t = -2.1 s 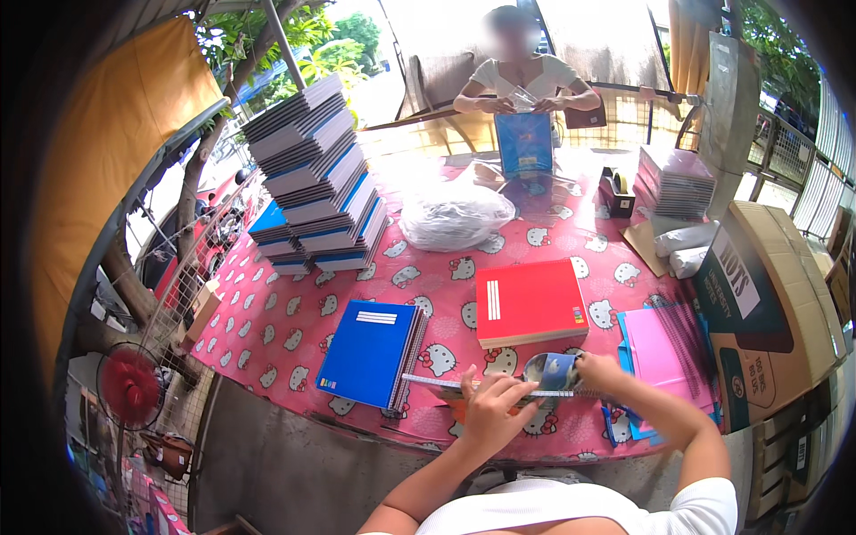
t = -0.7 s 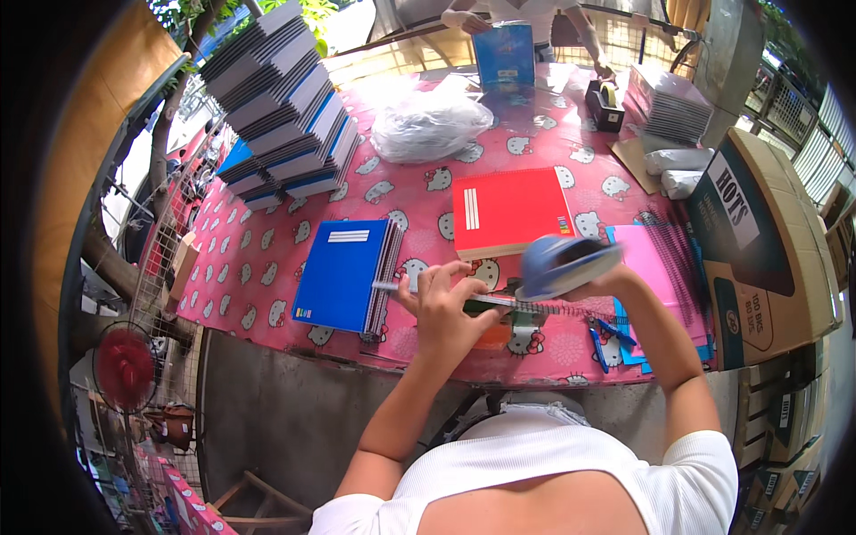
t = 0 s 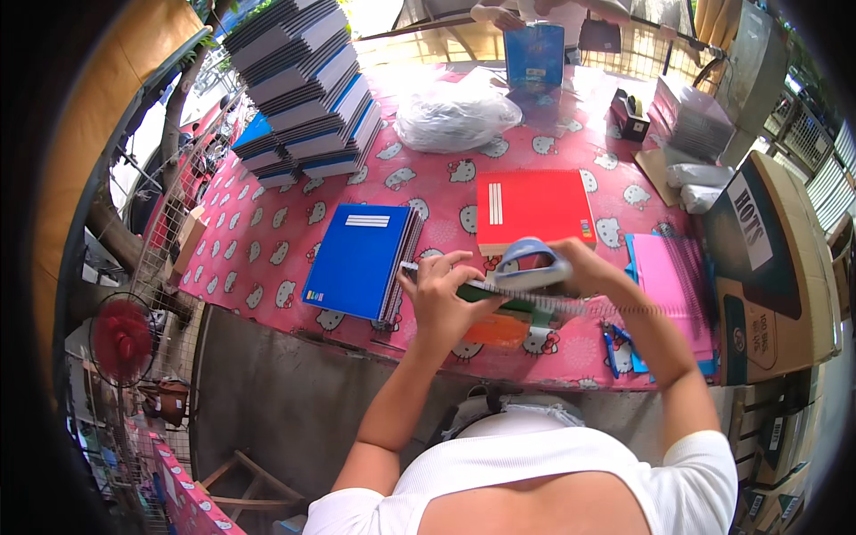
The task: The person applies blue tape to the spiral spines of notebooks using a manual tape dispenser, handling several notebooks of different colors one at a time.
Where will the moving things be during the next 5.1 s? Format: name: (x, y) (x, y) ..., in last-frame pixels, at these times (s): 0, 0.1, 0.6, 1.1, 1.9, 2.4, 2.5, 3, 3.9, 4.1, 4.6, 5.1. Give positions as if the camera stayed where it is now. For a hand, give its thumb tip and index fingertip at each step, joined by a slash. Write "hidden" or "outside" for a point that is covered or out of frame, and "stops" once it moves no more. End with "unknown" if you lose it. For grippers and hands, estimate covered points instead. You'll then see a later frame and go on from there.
blue slide sandal: (530, 266) (542, 238) (496, 248) (447, 254) (554, 287) stops
green notebook: (492, 297) (497, 299) (488, 306) (479, 310) (488, 290) (529, 287) (542, 289) (547, 287) (345, 257) stops
blue-handled pliers: (615, 344) (615, 344) (615, 344) (615, 344) (610, 337) (555, 324) (522, 317) (531, 328) (652, 312) stops
black spiral coil: (575, 306) (569, 298) (522, 290) (494, 302) (506, 264) (543, 264) (553, 272) (562, 272) hidden hidden hidden hidden
left hand: (498, 293)/(476, 278) (491, 293)/(468, 277) (450, 288)/(421, 265) (414, 285)/(407, 264) (421, 258)/(422, 252) (491, 266)/(482, 259) (511, 276)/(500, 270) (519, 288)/(515, 277) (294, 287)/(295, 291) (298, 286)/(295, 283) (345, 254)/(322, 243) (481, 316)/(508, 290)
right hand: (548, 279)/(531, 249) (539, 277)/(521, 244) (497, 272)/(477, 243) (479, 268)/(458, 247) (598, 353)/(628, 325) (564, 341)/(586, 310) (531, 338)/(553, 304) (534, 342)/(557, 312) (611, 244)/(622, 235) (580, 224)/(590, 228) (500, 248)/(484, 226) (491, 242)/(474, 238)

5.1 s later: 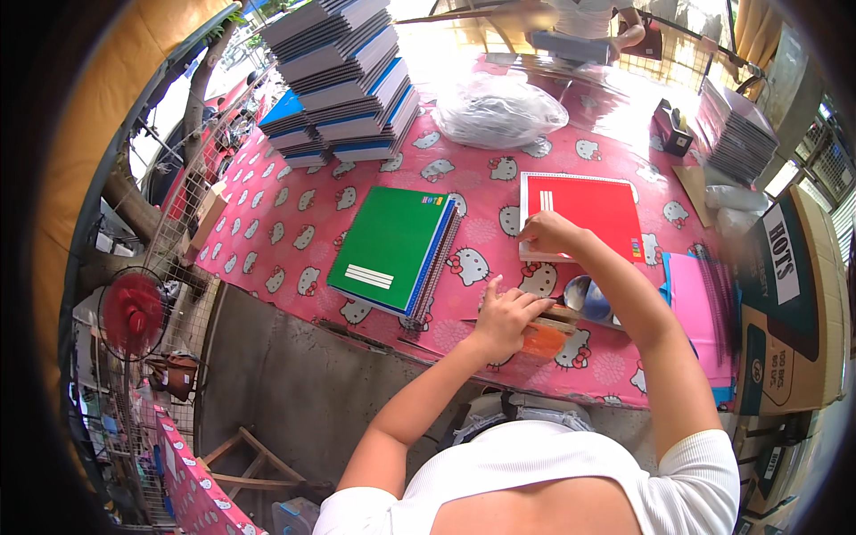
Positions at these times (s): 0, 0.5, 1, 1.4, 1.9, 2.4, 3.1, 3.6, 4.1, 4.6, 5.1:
red notebook: (583, 217) (585, 216) (584, 218) (586, 215) (584, 214) (588, 210) (569, 206) (587, 233) (560, 288) (519, 304) (523, 308)
left hand: (518, 324)/(549, 300) (519, 323)/(552, 298) (520, 322)/(550, 298) (528, 263)/(528, 252) (515, 219)/(520, 218) (512, 212)/(506, 214) (521, 206)/(519, 191) (509, 230)/(505, 214) (485, 274)/(478, 248) (600, 327)/(612, 275) (611, 319)/(614, 305)
right hand: (533, 247)/(516, 241) (527, 248)/(524, 245) (530, 245)/(526, 247) (532, 246)/(520, 239) (534, 238)/(526, 223) (544, 206)/(537, 198) (601, 235)/(606, 222) (618, 287)/(623, 268) (594, 318)/(592, 309) (588, 345)/(594, 325) (715, 288)/(721, 282)

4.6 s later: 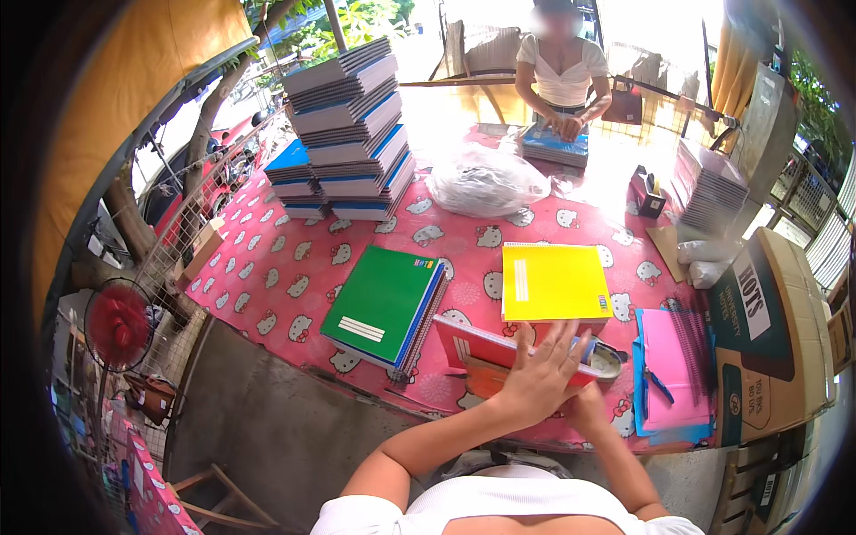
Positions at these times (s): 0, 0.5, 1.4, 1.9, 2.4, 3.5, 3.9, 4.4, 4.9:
blue slide sandal: (601, 358) (601, 358) (601, 358) (601, 358) (601, 358) (577, 341) (567, 339) (527, 320) (527, 299)
red notebook: (502, 354) (498, 353) (521, 357) (518, 356) (512, 362) (511, 353) (508, 355) (524, 362) (517, 365)
black spiral coil: hidden hidden (622, 380) (610, 380) (600, 386) (594, 377) (562, 372) (545, 355) (549, 360)
left hand: (575, 375)/(584, 327) (585, 367)/(587, 354) (580, 373)/(573, 362) (571, 378)/(567, 367) (568, 388)/(569, 370) (564, 372)/(554, 335) (522, 364)/(510, 345) (501, 348)/(480, 328) (474, 338)/(456, 309)
right hand: (566, 397)/(571, 379) (690, 337)/(696, 330) (608, 380)/(609, 365) (599, 380)/(603, 373) (580, 385)/(591, 375) (587, 358)/(583, 329) (574, 366)/(566, 336) (540, 345)/(528, 314) (522, 328)/(512, 298)

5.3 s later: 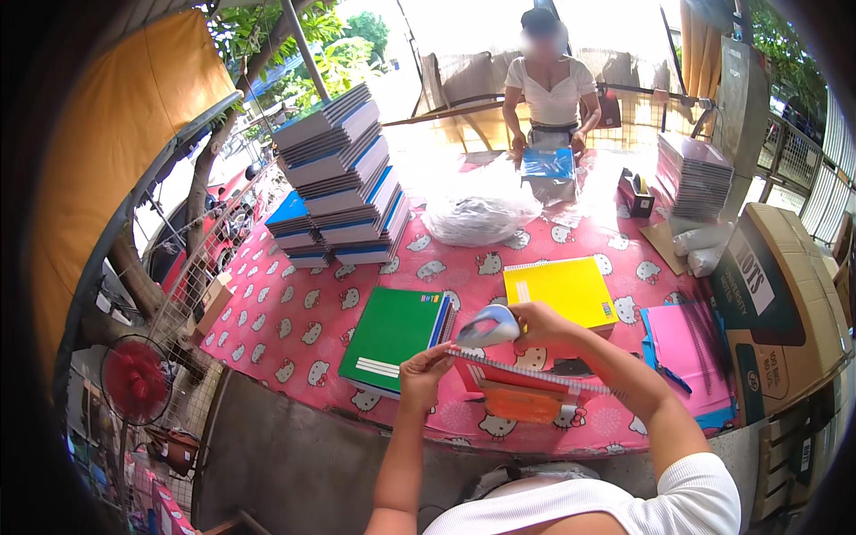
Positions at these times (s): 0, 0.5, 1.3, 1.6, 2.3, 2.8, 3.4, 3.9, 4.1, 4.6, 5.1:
blue slide sandal: (488, 328) (561, 366) stops
red notebook: (526, 379) (528, 378) (581, 357) (583, 366) (543, 366) (398, 338) stops
blue-handled pliers: (670, 377) (670, 377) (580, 387) (579, 404) (679, 389) stops
black spiral coil: (535, 373) (534, 362) (598, 348) (597, 352) (582, 349) (439, 356) (432, 347) stops
left hand: (450, 360)/(448, 345) (450, 342)/(451, 333) (555, 355)/(561, 346) (555, 364)/(562, 356) (497, 346)/(486, 325) (330, 372)/(342, 357) (326, 360)/(324, 362) (544, 406)/(537, 378) (546, 403)/(545, 377) (544, 397)/(542, 375) (514, 351)/(515, 344)
right hand: (518, 349)/(503, 327) (603, 380)/(616, 355) (575, 403)/(591, 371) (593, 394)/(575, 398) (529, 356)/(507, 332) (444, 301)/(449, 286) (480, 309)/(476, 286) (514, 341)/(512, 332) (518, 342)/(517, 333) (521, 327)/(509, 325) (520, 333)/(507, 327)

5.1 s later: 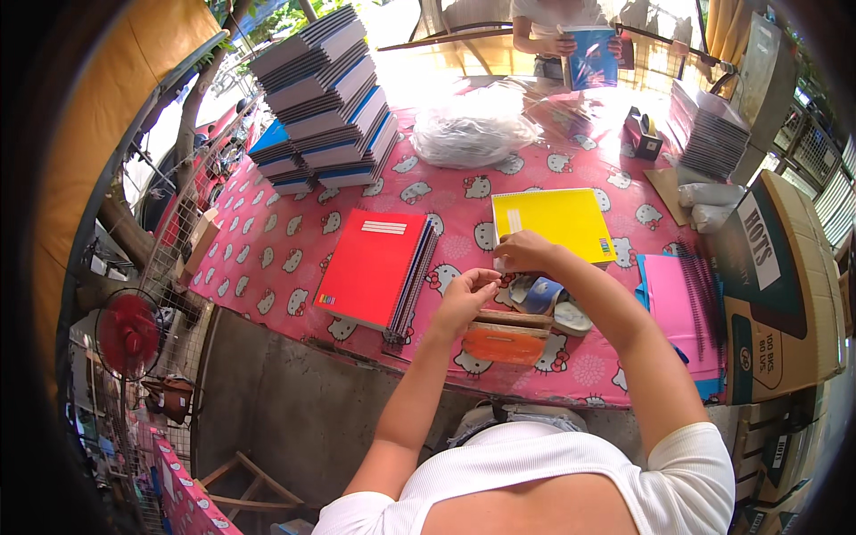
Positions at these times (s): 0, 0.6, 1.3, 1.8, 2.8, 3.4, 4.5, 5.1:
yellow notebook: (552, 226) (553, 227) (558, 223) (532, 220) (506, 313) (497, 315) stops
left hand: (497, 284)/(498, 276) (477, 289)/(484, 277) (525, 216)/(519, 196) (479, 227)/(473, 211) (554, 324)/(554, 314) (558, 321)/(557, 310) (573, 325)/(563, 312) (563, 331)/(559, 315)
right hand: (507, 264)/(493, 257) (502, 267)/(494, 264) (607, 236)/(620, 204) (586, 267)/(588, 249) (677, 279)/(709, 279) (668, 294)/(684, 278) (601, 324)/(599, 314) (585, 333)/(592, 313)

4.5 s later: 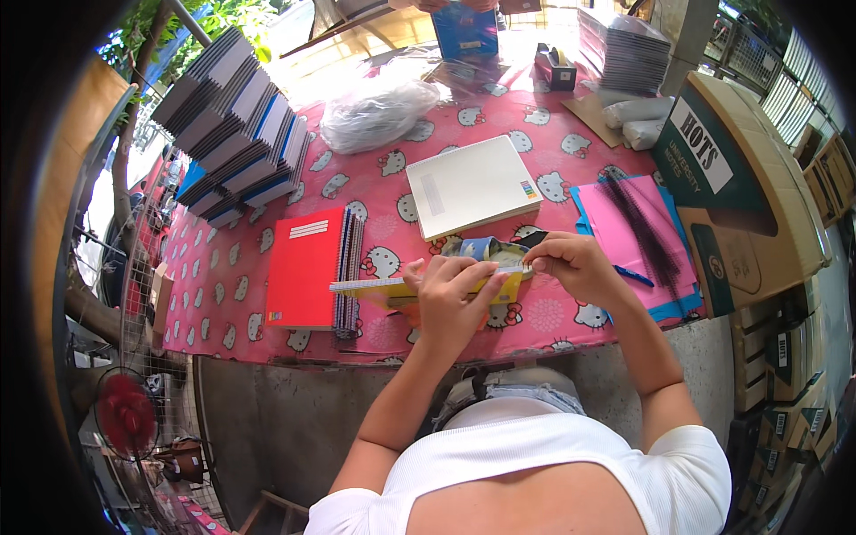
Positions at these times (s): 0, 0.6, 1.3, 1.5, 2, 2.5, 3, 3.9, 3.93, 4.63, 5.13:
blue slide sandal: (486, 253) (486, 253) (487, 258) (485, 246) (514, 246) (496, 214) (456, 228) (478, 241) (481, 238) (481, 238) hidden
yellow notebook: (428, 285) (425, 290) (428, 299) (427, 291) (426, 287) (447, 288) (445, 285) (441, 283) (440, 285) (477, 264) (445, 262)
blue-handled pliers: (631, 277) (631, 277) (631, 277) (631, 277) (631, 277) (631, 277) (631, 277) (631, 277) (631, 277) (460, 302) (465, 311)
black spiral coil: (548, 267) (539, 273) (558, 300) (554, 295) (536, 276) (517, 269) (478, 271) (447, 267) (445, 269) (482, 242) (443, 231)
left hand: (503, 276)/(490, 266) (496, 285)/(486, 270) (500, 313)/(491, 297) (491, 297)/(477, 281) (493, 286)/(470, 266) (428, 284)/(406, 272) (408, 277)/(378, 267) (357, 283)/(353, 269) (354, 283)/(351, 270) (434, 265)/(420, 261) (359, 260)/(350, 263)
right hand: (536, 267)/(530, 258) (519, 282)/(519, 259) (514, 262)/(513, 241) (512, 273)/(514, 245) (540, 251)/(522, 231) (496, 246)/(483, 220) (458, 258)/(430, 229) (512, 259)/(495, 228) (528, 261)/(520, 227) (490, 323)/(496, 280) (503, 312)/(497, 289)

